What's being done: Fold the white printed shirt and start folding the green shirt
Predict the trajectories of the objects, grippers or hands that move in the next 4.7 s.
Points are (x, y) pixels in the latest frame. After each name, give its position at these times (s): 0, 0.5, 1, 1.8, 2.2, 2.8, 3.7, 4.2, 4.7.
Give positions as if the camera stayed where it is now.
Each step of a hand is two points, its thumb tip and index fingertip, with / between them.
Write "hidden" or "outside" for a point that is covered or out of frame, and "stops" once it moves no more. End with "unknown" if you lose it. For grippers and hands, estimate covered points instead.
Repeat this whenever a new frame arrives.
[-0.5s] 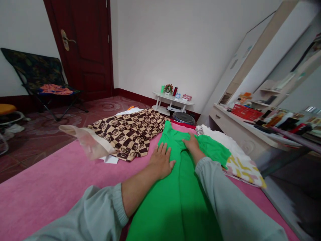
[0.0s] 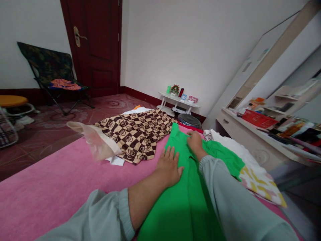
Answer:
green shirt: (183, 184) (182, 184) (184, 184) (185, 192) (192, 199) (193, 203) (183, 237) (186, 235) (180, 230)
left hand: (185, 167)/(178, 153) (185, 167)/(179, 153) (185, 167)/(179, 153) (184, 167)/(179, 153) (185, 168)/(179, 154) (184, 168)/(179, 154) (181, 168)/(186, 156) (187, 157)/(186, 154) (190, 136)/(191, 134)
right hand: (190, 138)/(187, 134) (181, 134)/(181, 128) (181, 133)/(186, 127) (179, 145)/(182, 137) (225, 155)/(232, 150) (237, 152)/(238, 151) outside outside outside

